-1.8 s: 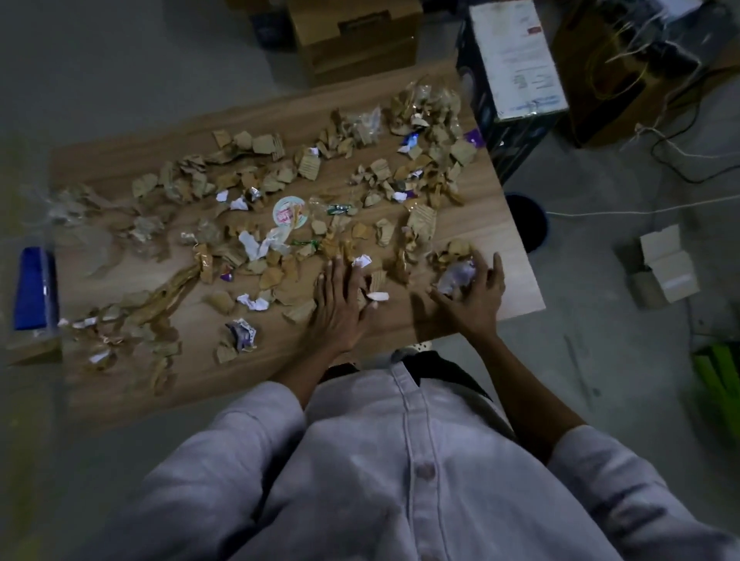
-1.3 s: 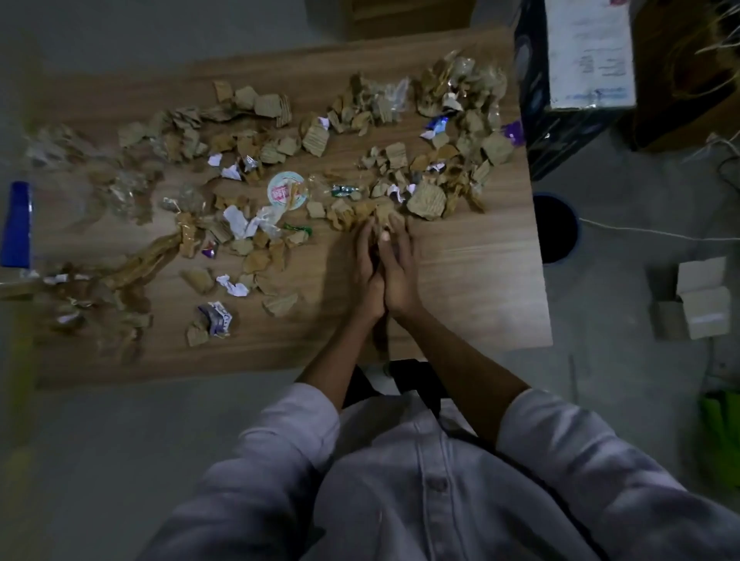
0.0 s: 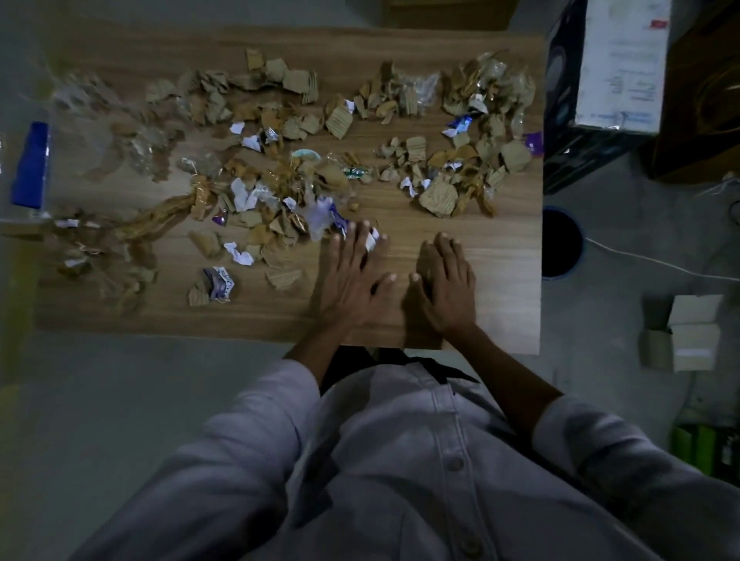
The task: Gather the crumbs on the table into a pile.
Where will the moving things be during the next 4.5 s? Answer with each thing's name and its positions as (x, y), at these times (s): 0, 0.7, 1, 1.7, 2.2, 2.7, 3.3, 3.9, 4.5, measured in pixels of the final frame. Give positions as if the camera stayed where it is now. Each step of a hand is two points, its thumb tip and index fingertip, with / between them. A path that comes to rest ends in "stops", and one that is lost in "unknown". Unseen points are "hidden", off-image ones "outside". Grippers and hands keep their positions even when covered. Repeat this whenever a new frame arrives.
cardboard, paper and plastic scraps: (295, 174) (309, 163) (314, 149) (341, 131) (287, 153) (306, 135) (291, 156) (242, 167) (222, 181)
left hand: (392, 274)/(378, 231) (389, 225)/(369, 188) (379, 206)/(360, 166) (483, 138)/(491, 113) (398, 185)/(389, 160) (491, 100)/(482, 89) (438, 163)/(419, 157) (340, 239)/(334, 196) (212, 317)/(203, 279)
right hand: (417, 274)/(433, 244) (412, 184)/(437, 159) (397, 169)/(401, 143) (495, 138)/(516, 117) (398, 191)/(407, 163) (490, 98)/(507, 85) (420, 163)/(418, 144) (337, 189)/(370, 163) (213, 315)/(213, 282)

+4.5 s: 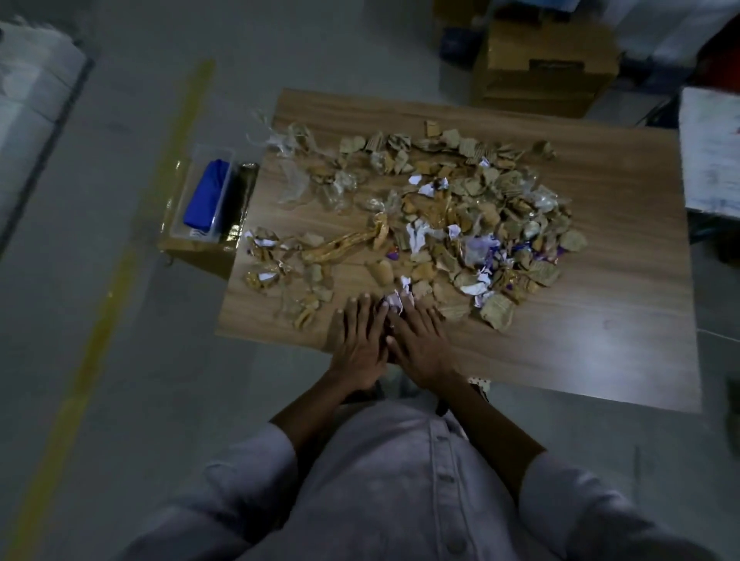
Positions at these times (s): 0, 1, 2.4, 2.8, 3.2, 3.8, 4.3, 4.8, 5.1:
cardboard, paper and plastic scraps: (439, 220) (437, 221) (448, 208) (445, 203) (433, 206) (427, 208) (423, 203) (431, 200) (441, 208)
left hand: (386, 339)/(379, 304) (345, 300)/(333, 270) (302, 223)/(274, 211) (354, 230)/(337, 207) (342, 236)/(334, 218) (304, 171)/(288, 151) (302, 201)/(306, 191) (370, 217)/(367, 180) (412, 263)/(416, 228)
right hand: (392, 337)/(392, 307) (346, 298)/(354, 271) (342, 249)/(351, 224) (360, 259)/(371, 227) (331, 258)/(338, 224) (310, 223)/(329, 211) (326, 196)/(344, 186) (425, 246)/(441, 234) (479, 274)/(508, 278)

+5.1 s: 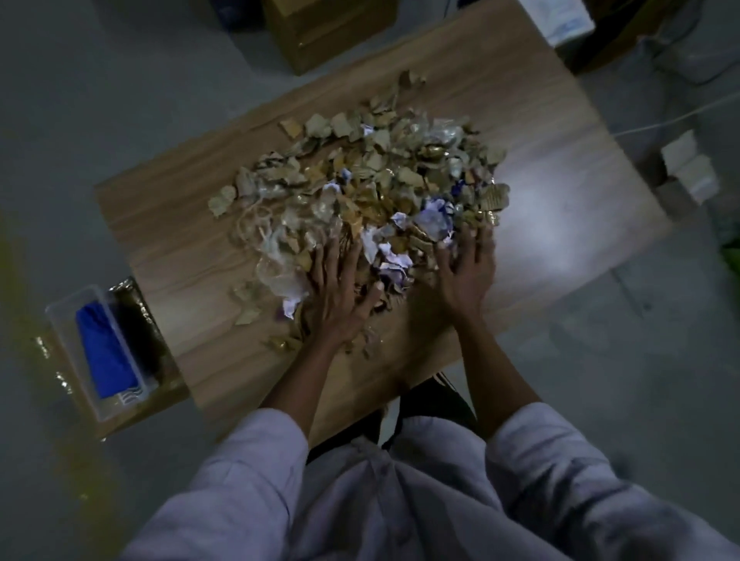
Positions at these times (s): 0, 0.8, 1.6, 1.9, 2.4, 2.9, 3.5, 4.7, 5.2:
cardboard, paper and plastic scraps: (364, 208) (368, 182) (362, 186) (356, 209) (382, 196) (383, 209) (371, 200) (362, 209) (349, 216)
left hand: (378, 283)/(355, 245) (441, 204)/(423, 177) (429, 179)/(383, 149) (419, 195)/(369, 159) (419, 189)/(372, 162) (432, 225)/(401, 193) (414, 263)/(362, 253) (302, 340)/(268, 343) (370, 296)/(319, 289)
right hand: (443, 246)/(466, 229) (449, 163)/(451, 167) (397, 79)/(414, 62) (379, 139)/(380, 123) (419, 184)/(415, 162) (438, 227)/(432, 189) (428, 252)/(458, 201) (403, 293)/(399, 264) (403, 269)/(394, 269)

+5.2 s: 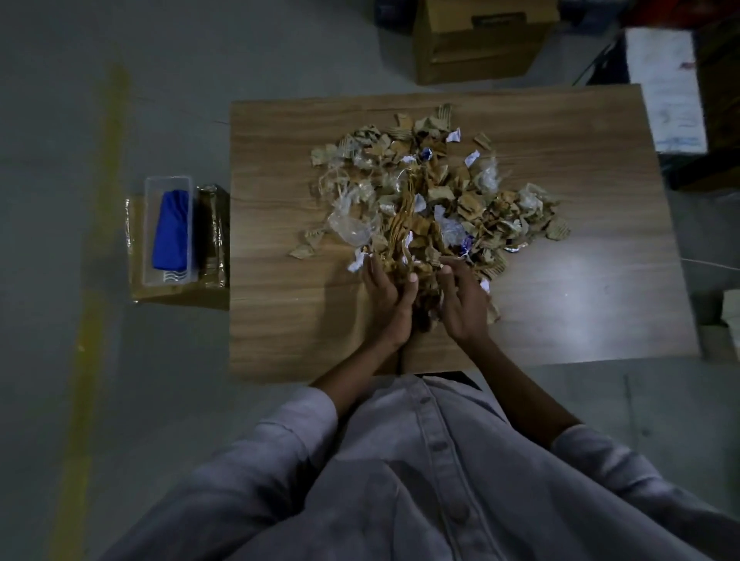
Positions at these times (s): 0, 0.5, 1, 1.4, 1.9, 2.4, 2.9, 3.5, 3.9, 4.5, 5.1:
cardboard, paper and plastic scraps: (425, 206) (424, 208) (427, 207) (442, 207) (443, 201) (432, 207) (432, 220) (443, 224) (437, 227) (442, 228) (444, 224)
left hand: (413, 275)/(371, 255) (364, 244)/(338, 232) (356, 166)/(320, 139) (369, 200)/(370, 193) (417, 205)/(416, 175) (382, 117)/(361, 105) (391, 144)/(398, 120) (407, 206)/(400, 185) (395, 236)/(387, 199) (416, 295)/(390, 276) (438, 259)/(424, 248)
right hand: (448, 267)/(439, 266) (383, 264)/(381, 259) (402, 251)/(392, 252) (413, 224)/(398, 230) (449, 191)/(442, 189) (416, 120)/(447, 96) (401, 147)/(400, 131) (404, 218)/(408, 196) (409, 227)/(423, 197) (398, 328)/(443, 288) (418, 273)/(445, 256)

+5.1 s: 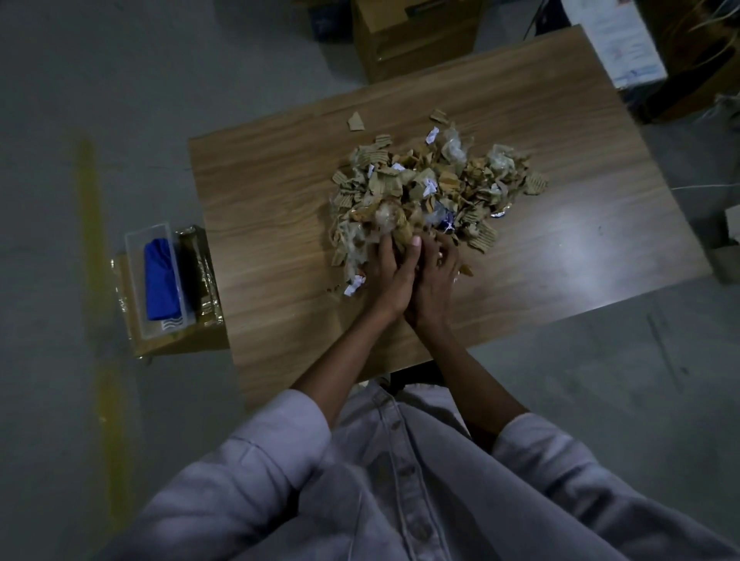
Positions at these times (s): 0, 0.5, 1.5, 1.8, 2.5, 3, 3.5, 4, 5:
cardboard, paper and plastic scraps: (416, 202) (418, 191) (423, 179) (420, 185) (413, 190) (416, 188) (416, 186) (411, 188) (406, 198)
left hand: (418, 237)/(403, 232) (394, 196)/(345, 181) (408, 207)/(405, 175) (403, 245)/(387, 204) (377, 239)/(356, 238) (389, 243)/(373, 237) (407, 169)/(393, 140) (412, 206)/(410, 167) (381, 276)/(348, 262)
right hand: (404, 258)/(426, 234) (415, 202)/(420, 181) (419, 223)/(428, 190) (447, 249)/(468, 227) (392, 259)/(401, 253) (406, 249)/(405, 245) (428, 195)/(432, 194) (421, 222)/(424, 206) (397, 289)/(409, 273)

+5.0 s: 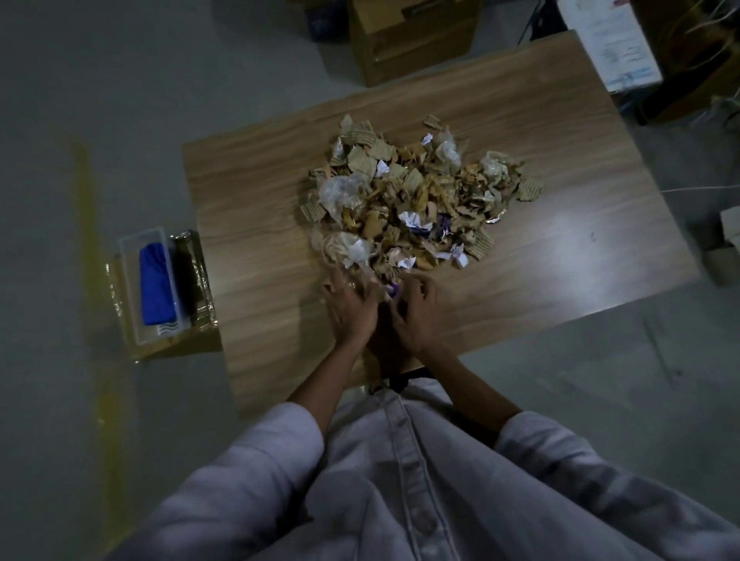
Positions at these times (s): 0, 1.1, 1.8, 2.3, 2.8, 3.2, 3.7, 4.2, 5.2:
cardboard, paper and plastic scraps: (399, 206) (408, 189) (409, 186) (406, 200) (416, 195) (422, 183) (428, 183) (430, 173) (406, 189)
left hand: (374, 283)/(341, 269) (394, 183)/(386, 161) (409, 205)/(407, 171) (434, 281)/(438, 248) (504, 233)/(512, 203) (510, 190)/(489, 152) (491, 192)/(484, 156) (426, 154)/(420, 138) (332, 137)/(326, 137)
right hand: (389, 296)/(402, 280) (423, 187)/(435, 164) (465, 211)/(471, 192) (469, 233)/(473, 233) (543, 212)/(540, 207) (542, 169)/(546, 157) (505, 166)/(497, 160) (442, 133)/(432, 137) (350, 161)/(342, 146)

